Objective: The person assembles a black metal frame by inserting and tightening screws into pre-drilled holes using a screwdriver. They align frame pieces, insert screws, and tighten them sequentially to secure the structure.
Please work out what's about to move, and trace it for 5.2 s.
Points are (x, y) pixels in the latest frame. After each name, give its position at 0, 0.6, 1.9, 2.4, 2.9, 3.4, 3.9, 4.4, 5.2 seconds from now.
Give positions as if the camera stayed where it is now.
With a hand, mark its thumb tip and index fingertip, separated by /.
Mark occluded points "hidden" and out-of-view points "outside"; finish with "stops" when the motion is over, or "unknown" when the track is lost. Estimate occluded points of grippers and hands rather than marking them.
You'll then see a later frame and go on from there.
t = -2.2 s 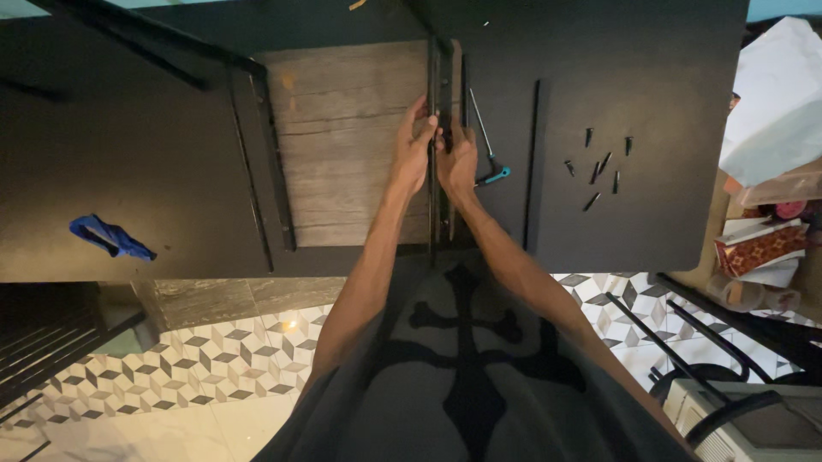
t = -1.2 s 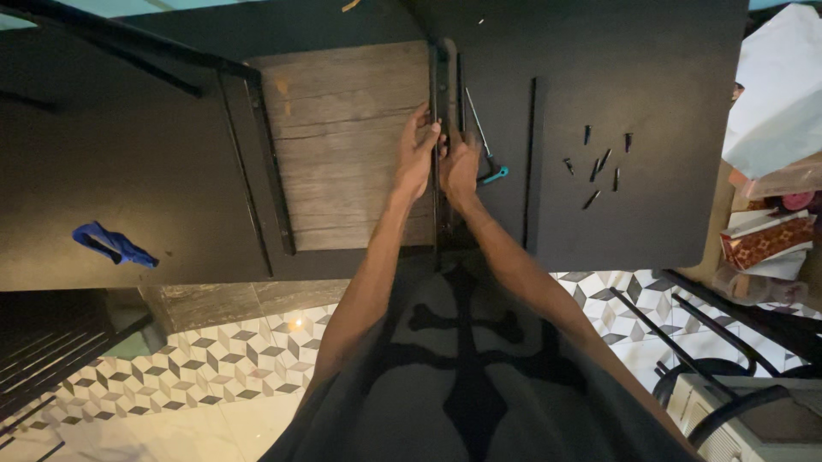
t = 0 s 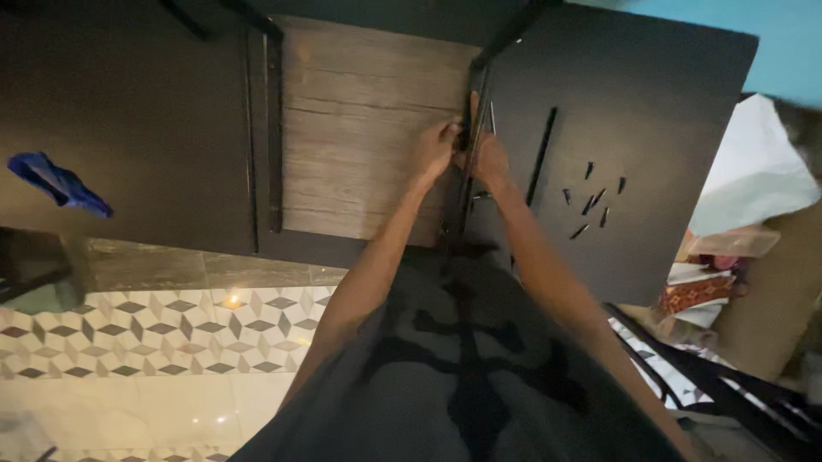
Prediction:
teal and black T-handle screwdriver: (493, 126) (493, 126) (493, 126) (507, 157) (513, 162) stops
left hand: (456, 125)/(457, 120) (468, 114)/(462, 97) (455, 209)/(450, 187) (451, 213)/(455, 181) (453, 208)/(459, 180) (453, 209)/(457, 181) (457, 208)/(456, 195) (452, 209)/(455, 188) (454, 215)/(459, 183)
right hand: (457, 153)/(479, 97) (456, 144)/(471, 122) (486, 204)/(495, 196) (505, 196)/(526, 179) (482, 209)/(492, 205) (478, 143)/(470, 140) (483, 144)/(490, 131) (476, 147)/(482, 134) (480, 211)/(491, 205)

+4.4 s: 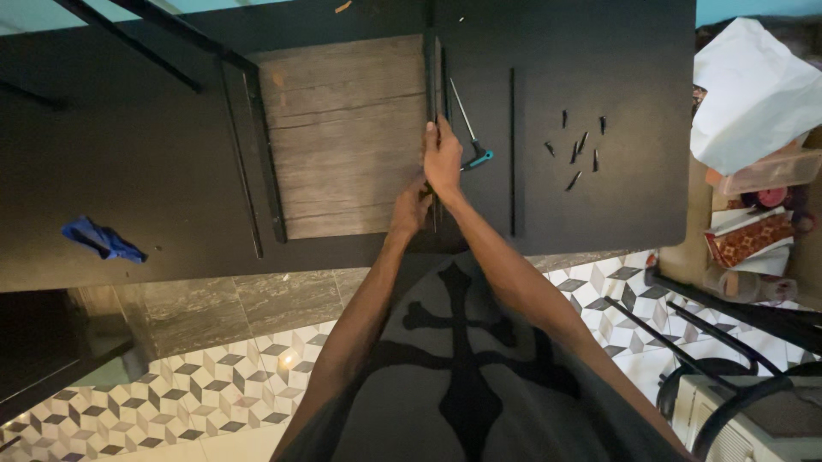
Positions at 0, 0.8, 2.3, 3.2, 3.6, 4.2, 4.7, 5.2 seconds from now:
teal and black T-handle screwdriver: (473, 140) (473, 140) (473, 140) (481, 144) (481, 138) (481, 141) (479, 141) (489, 96)
black screw: hidden hidden hidden hidden hidden (453, 175) (464, 190) (464, 190)
left hand: (430, 197)/(428, 177) (433, 203)/(431, 171) (430, 188)/(426, 160) (442, 155)/(433, 127) (443, 155)/(430, 130) (435, 105)/(447, 110) (439, 113)/(448, 122) (439, 119)/(447, 125)
right hand: (429, 127)/(436, 117) (456, 194)/(467, 187) (459, 199)/(469, 193) (483, 167)/(503, 163) (478, 165)/(490, 169) (452, 178)/(460, 171) (483, 155)/(497, 145) (489, 94)/(499, 92)

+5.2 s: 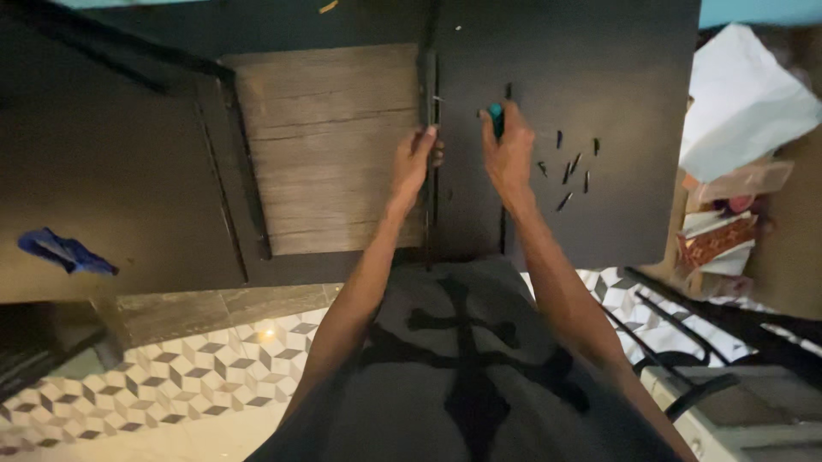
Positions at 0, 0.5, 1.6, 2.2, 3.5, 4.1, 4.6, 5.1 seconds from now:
teal and black T-handle screwdriver: (485, 114) (469, 96) (451, 88) hidden (452, 101) (441, 116) (442, 104) (444, 91)
black screw: hidden (420, 91) hidden hidden (432, 108) stops
left hand: (430, 132)/(438, 136) (432, 139)/(439, 148) (435, 115)/(430, 99) (438, 119)/(430, 102) (435, 109)/(431, 105) (434, 107)/(429, 103) (431, 107)/(431, 101) (433, 106)/(434, 97)
right hand: (486, 112)/(496, 110) (469, 93)/(482, 97) (455, 92)/(462, 64) (471, 92)/(443, 87) (442, 93)/(444, 78) (469, 116)/(431, 112) (449, 115)/(424, 95) (459, 95)/(445, 77)

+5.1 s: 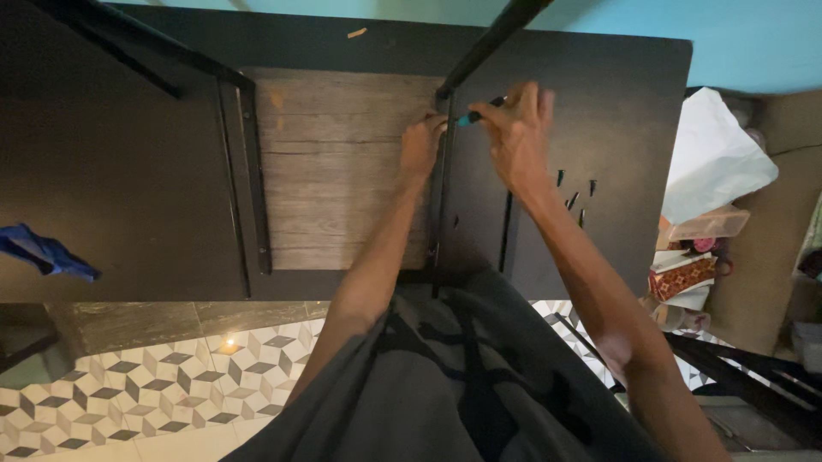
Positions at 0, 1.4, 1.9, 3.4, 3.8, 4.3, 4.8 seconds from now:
teal and black T-handle screwdriver: (475, 115) (489, 105) (485, 103) (518, 95) (502, 173) (487, 176) (490, 173)
left hand: (443, 125)/(445, 116) (434, 112)/(436, 105) (469, 96)/(467, 73) (438, 124)/(432, 114) (431, 131)/(428, 111) (428, 130)/(429, 107) (426, 125)/(431, 107)
right hand: (488, 121)/(479, 103) (494, 123)/(468, 116) (485, 125)/(490, 96) (520, 120)/(518, 109) (516, 164)/(523, 152) (499, 167)/(502, 154) (448, 186)/(451, 173)

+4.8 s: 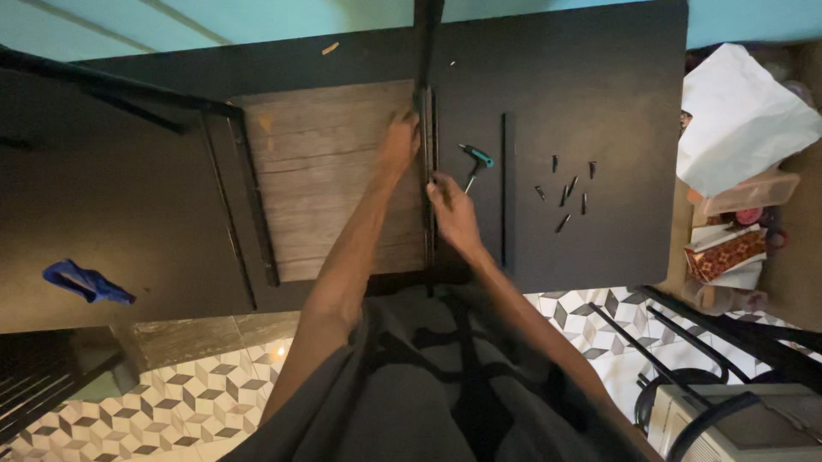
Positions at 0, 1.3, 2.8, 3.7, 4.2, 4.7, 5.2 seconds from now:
black metal leg frame: (426, 177) (424, 184) (422, 186) (414, 193) (409, 194) stops
left hand: (414, 132)/(416, 114) (412, 134)/(404, 103) (424, 127)/(415, 129) (420, 127)/(409, 128) (416, 124)/(407, 139) (415, 125)/(406, 131) (408, 120)/(399, 142)
right hand: (432, 190)/(436, 177) (423, 199)/(426, 179) (422, 198)/(426, 175) (417, 206)/(419, 178) (412, 208)/(414, 180) stops

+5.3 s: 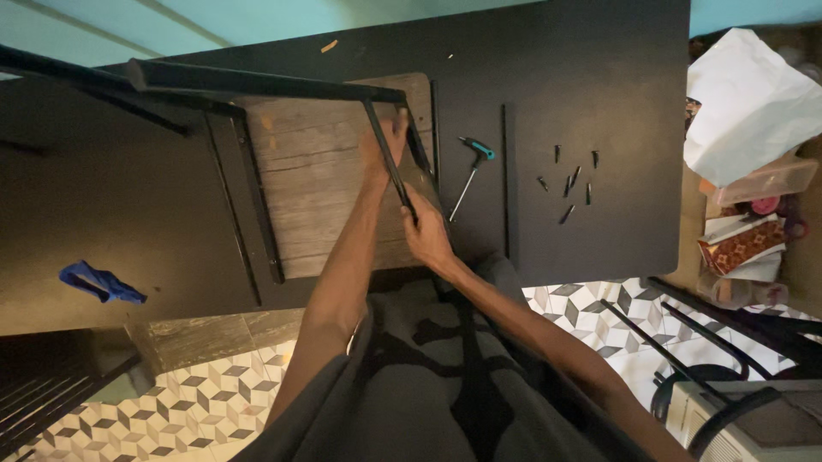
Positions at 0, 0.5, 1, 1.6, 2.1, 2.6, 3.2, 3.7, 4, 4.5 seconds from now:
black metal leg frame: (402, 195) (406, 195) (394, 200) (379, 204) (378, 203) (374, 206) stops
black screw: hidden hidden (354, 152) (396, 143) (431, 135) (430, 137) (432, 138) (435, 142) (430, 153) (447, 140)
left hand: (405, 115)/(392, 139) (394, 116)/(388, 126) (347, 155)/(358, 147) (359, 144)/(368, 148) (359, 145)/(368, 154) (361, 149)/(368, 158) (358, 146)/(366, 153) (347, 150)/(360, 156) (341, 156)/(352, 151) (350, 154)/(367, 160)
right hand: (404, 208)/(405, 183) (407, 208)/(408, 183) (395, 211)/(391, 196) (441, 145)/(449, 138) (431, 135)/(429, 132) (431, 136)/(430, 133) (434, 137)/(432, 133) (442, 145)/(442, 137) (433, 153)/(435, 146) (449, 140)/(447, 138)

